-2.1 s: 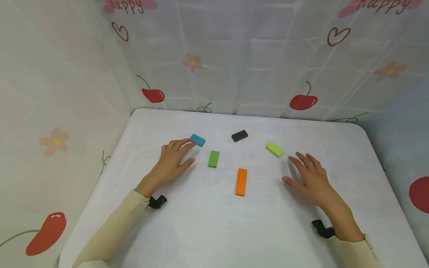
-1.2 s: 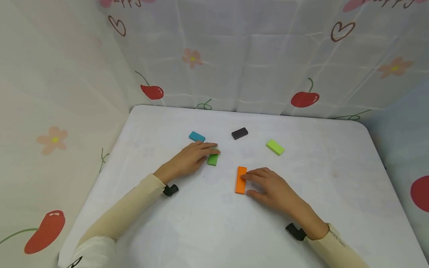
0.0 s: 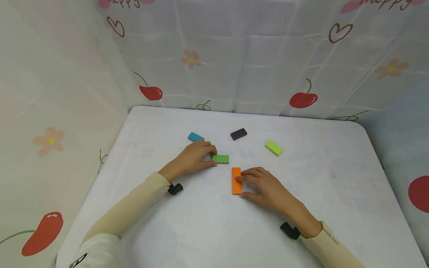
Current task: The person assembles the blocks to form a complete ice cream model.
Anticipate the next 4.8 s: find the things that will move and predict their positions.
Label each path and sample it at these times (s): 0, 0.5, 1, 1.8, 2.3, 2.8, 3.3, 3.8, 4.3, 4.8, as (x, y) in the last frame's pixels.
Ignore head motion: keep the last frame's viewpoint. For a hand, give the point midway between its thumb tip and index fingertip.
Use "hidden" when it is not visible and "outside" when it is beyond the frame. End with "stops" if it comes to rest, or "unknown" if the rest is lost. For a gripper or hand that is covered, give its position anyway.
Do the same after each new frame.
green block: (221, 159) (225, 161) (232, 162) stops
left hand: (218, 161) (222, 162) (229, 162) (233, 164) (233, 165) (233, 162) (210, 137) (196, 136) stops
right hand: (241, 188) (241, 188) (241, 188) (240, 187) (240, 188) (245, 174) stops

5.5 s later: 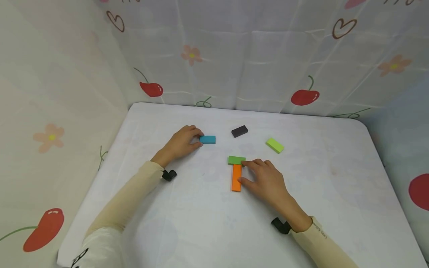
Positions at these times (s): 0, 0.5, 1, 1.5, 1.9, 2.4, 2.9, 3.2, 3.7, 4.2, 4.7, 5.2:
blue block: (208, 139) (216, 143) (222, 146) (226, 148) (227, 149) (229, 151) (231, 152) (232, 152) (235, 153) stops
left hand: (205, 141) (213, 145) (218, 147) (222, 148) (224, 150) (226, 152) (227, 153) (228, 154) (230, 152) (232, 152) (232, 151) (230, 148)

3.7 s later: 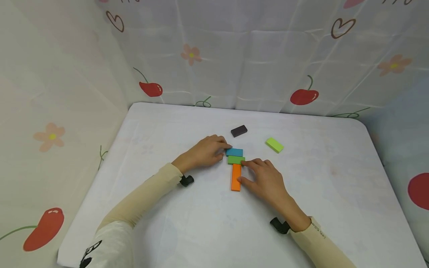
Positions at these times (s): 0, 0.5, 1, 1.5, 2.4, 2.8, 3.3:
left hand: (229, 152) (231, 151) (231, 151) (229, 148) (235, 132) stops

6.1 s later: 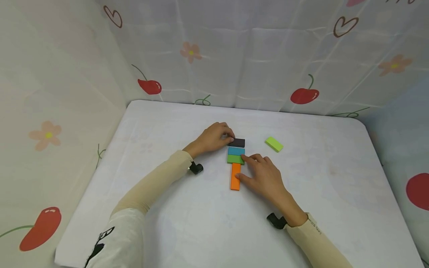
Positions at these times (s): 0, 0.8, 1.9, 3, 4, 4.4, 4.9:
left hand: (235, 140) (235, 142) (238, 145) (231, 160) (234, 166) stops
right hand: (241, 165) (241, 165) (241, 166) (284, 145) (282, 148) (282, 148) (279, 146)

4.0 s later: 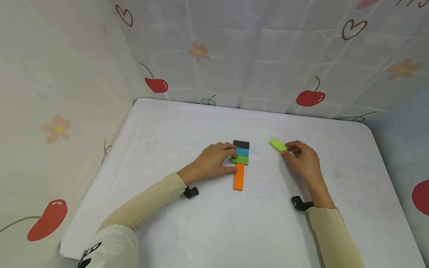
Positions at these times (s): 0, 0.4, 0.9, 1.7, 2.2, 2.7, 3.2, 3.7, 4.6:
lime yellow block: (278, 145) (278, 145) (275, 144) (268, 140) (263, 139) (260, 138) (256, 136) (251, 136) (245, 135)
right hand: (287, 149) (287, 149) (284, 147) (276, 143) (272, 141) (268, 139) (265, 138) (260, 137) (253, 136)

